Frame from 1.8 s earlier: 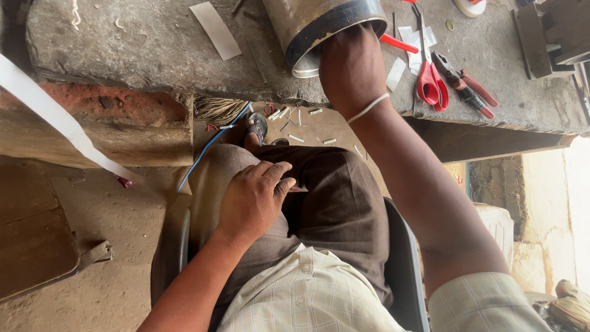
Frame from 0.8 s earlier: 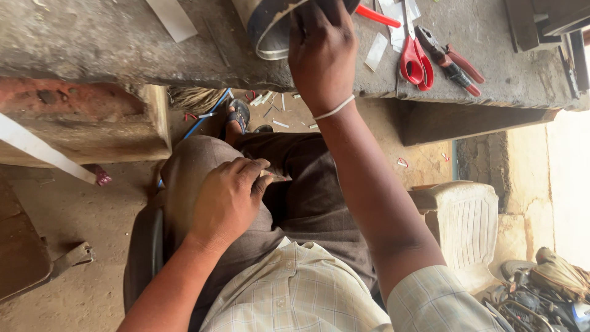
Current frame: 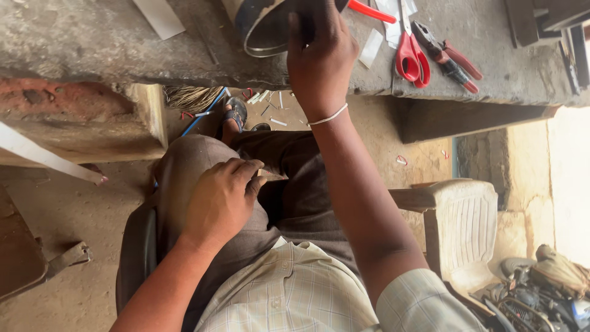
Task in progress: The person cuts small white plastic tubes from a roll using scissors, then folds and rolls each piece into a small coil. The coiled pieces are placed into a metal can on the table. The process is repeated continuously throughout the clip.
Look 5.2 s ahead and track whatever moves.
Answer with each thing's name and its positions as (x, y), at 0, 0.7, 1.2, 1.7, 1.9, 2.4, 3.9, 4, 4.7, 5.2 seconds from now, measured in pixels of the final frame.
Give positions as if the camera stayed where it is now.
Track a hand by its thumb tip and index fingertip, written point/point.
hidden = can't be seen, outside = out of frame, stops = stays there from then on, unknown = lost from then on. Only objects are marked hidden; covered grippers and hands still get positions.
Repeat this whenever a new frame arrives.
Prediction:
metal cylinder with blue band: (267, 20) (267, 20) (308, 24) (312, 10) (318, 9) (319, 2) stops
narrow white plastic strip: (160, 16) (160, 16) (160, 16) (160, 16) (160, 16) hidden (147, 0) (165, 30) (252, 168) (270, 163)
white rectangular plastic piece: hidden hidden hidden hidden hidden hidden (379, 115) (337, 150) (289, 166) (272, 182)
left hand: (263, 180)/(259, 164) (279, 189)/(276, 172) (281, 83)/(238, 17) outside outside (216, 31)/outside (148, 24)/outside (143, 21)/outside (255, 172)/(246, 167) (272, 177)/(260, 148)
right hand: (294, 15)/(306, 9) (329, 44)/(344, 41) (342, 40)/(357, 0) (321, 51)/(320, 47) (398, 48)/(392, 39) (427, 14)/outside (396, 132)/(405, 125) (352, 160)/(357, 148) (297, 170)/(288, 171) (281, 185)/(273, 188)

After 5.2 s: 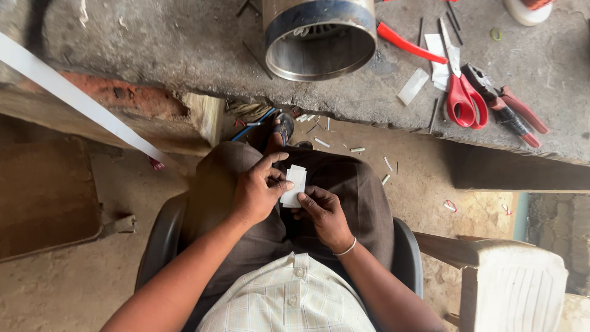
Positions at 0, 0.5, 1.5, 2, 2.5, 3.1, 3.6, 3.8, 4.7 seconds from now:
red-handled scissors: (459, 81) (459, 81) (459, 81) (459, 81) (459, 81) (463, 78) (340, 221) (325, 222) (319, 221)
narrow white plastic strip: (297, 172) (291, 184) (295, 188) (294, 187) (298, 181) (303, 184) (296, 169) (295, 170) (298, 174)
white rectangular plastic piece: (293, 189) (296, 190) (298, 191) (296, 189) (301, 181) (308, 180) (305, 166) (303, 166) (306, 171)
left hand: (293, 184)/(288, 154) (292, 186)/(292, 166) (294, 187)/(296, 170) (291, 185)/(293, 169) (296, 183)/(292, 184) (307, 177)/(306, 177) (297, 169)/(296, 167) (296, 169)/(295, 168) (299, 172)/(297, 170)
right hand: (302, 194)/(295, 196) (296, 203)/(294, 196) (298, 202)/(294, 196) (299, 202)/(296, 194) (320, 193)/(322, 178) (470, 102)/(477, 106) (344, 251)/(344, 220) (330, 252)/(323, 224) (320, 248)/(313, 235)

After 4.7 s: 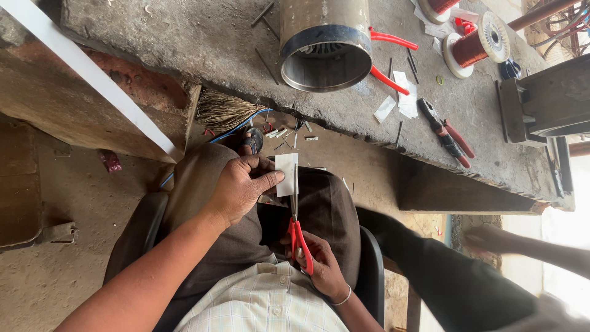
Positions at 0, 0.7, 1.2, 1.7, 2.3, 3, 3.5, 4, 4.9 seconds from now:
red-handled scissors: (296, 223) (296, 222) (299, 219) (299, 219) (299, 222) (317, 211) (413, 107) stops
narrow white plastic strip: (285, 174) (288, 181) (290, 184) (291, 185) (290, 187) (291, 190) (289, 188) (294, 205) (292, 209)
white rectangular plastic piece: (288, 174) (289, 181) (292, 184) (292, 185) (292, 187) (292, 190) (290, 188) (296, 205) (295, 205)
left hand: (282, 175)/(279, 174) (285, 181)/(285, 179) (288, 184)/(289, 183) (288, 186)/(287, 185) (286, 187)/(284, 186) (286, 189)/(289, 188) (290, 187)/(295, 187) (291, 203)/(291, 186) (291, 208)/(291, 201)
right hand: (294, 251)/(285, 240) (295, 248)/(288, 235) (297, 246)/(288, 235) (296, 245)/(287, 238) (293, 247)/(287, 242) (310, 236)/(303, 224) (419, 126)/(426, 119) (302, 206)/(301, 190) (308, 199)/(298, 203)

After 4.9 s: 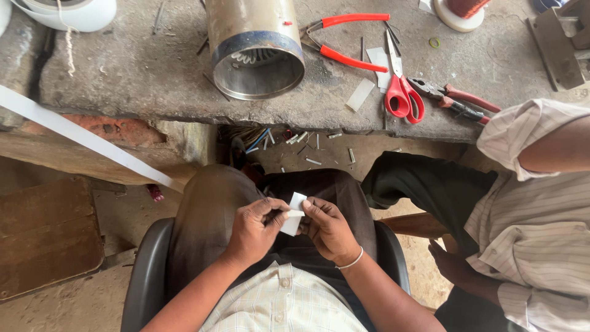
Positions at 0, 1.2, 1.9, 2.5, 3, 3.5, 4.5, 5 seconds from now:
narrow white plastic strip: (292, 214) (185, 68) stops
white rectangular plastic piece: (295, 210) (285, 211) (290, 219) (288, 229) (289, 231) (286, 229) (288, 228) (292, 225)
left hand: (288, 214)/(287, 207) (279, 204)/(280, 203) (286, 212)/(289, 207) (287, 220)/(289, 206) (288, 213)/(287, 206) stops
right hand: (307, 201)/(298, 207) (288, 222)/(291, 213) (301, 210)/(302, 211) (297, 213)/(297, 210) (296, 219)/(298, 214) (296, 217)/(293, 211) (297, 213)/(295, 212) (300, 211)/(297, 210)

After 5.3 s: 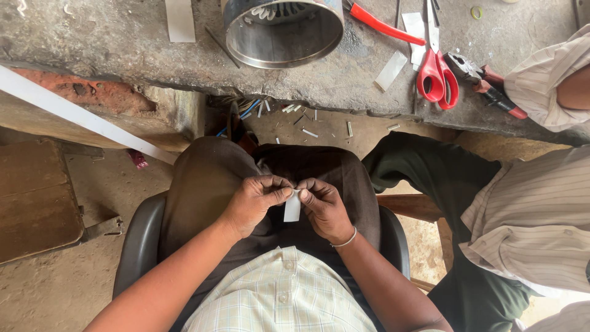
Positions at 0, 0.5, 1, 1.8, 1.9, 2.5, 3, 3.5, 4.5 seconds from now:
white rectangular plastic piece: (292, 207) (294, 208) (292, 207) (298, 210) (304, 208) (298, 206) (286, 205) (289, 192) (286, 194)
left hand: (291, 190)/(295, 188) (293, 192)/(297, 191) (295, 195)/(296, 194) (278, 191)/(276, 182) (277, 185)/(276, 178) (296, 190)/(294, 185) (291, 194)/(288, 191) (288, 194)/(286, 189) (281, 197)/(282, 188)
right hand: (303, 191)/(298, 191) (303, 191)/(299, 192) (303, 193)/(302, 195) (302, 197)/(303, 198) (308, 192)/(307, 194) (303, 187)/(301, 188) (296, 194)/(297, 191) (293, 194)/(295, 189) (290, 199)/(293, 195)

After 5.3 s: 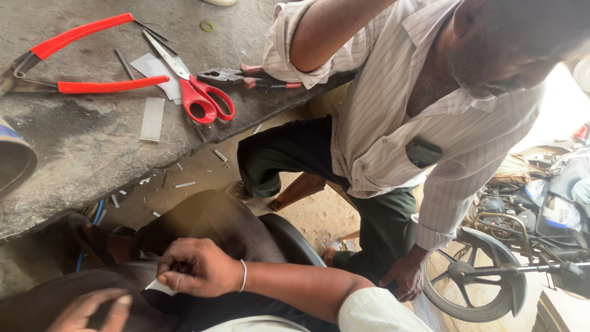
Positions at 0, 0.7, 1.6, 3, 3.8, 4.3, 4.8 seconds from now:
white rectangular plastic piece: (161, 287) (159, 294) (156, 294) (164, 286) (156, 274) stops
left hand: (136, 294)/(130, 285) (153, 287)/(149, 281) (145, 286)/(141, 285) (164, 288)/(141, 277) (143, 277)/(134, 267) (142, 275)/(141, 268) (151, 276)/(145, 266)
right hand: (163, 283)/(166, 278) (164, 278)/(165, 273) (175, 275)/(170, 268) (172, 275)/(169, 273) (173, 258)/(172, 253) (167, 276)/(158, 251) (167, 277)/(163, 259)

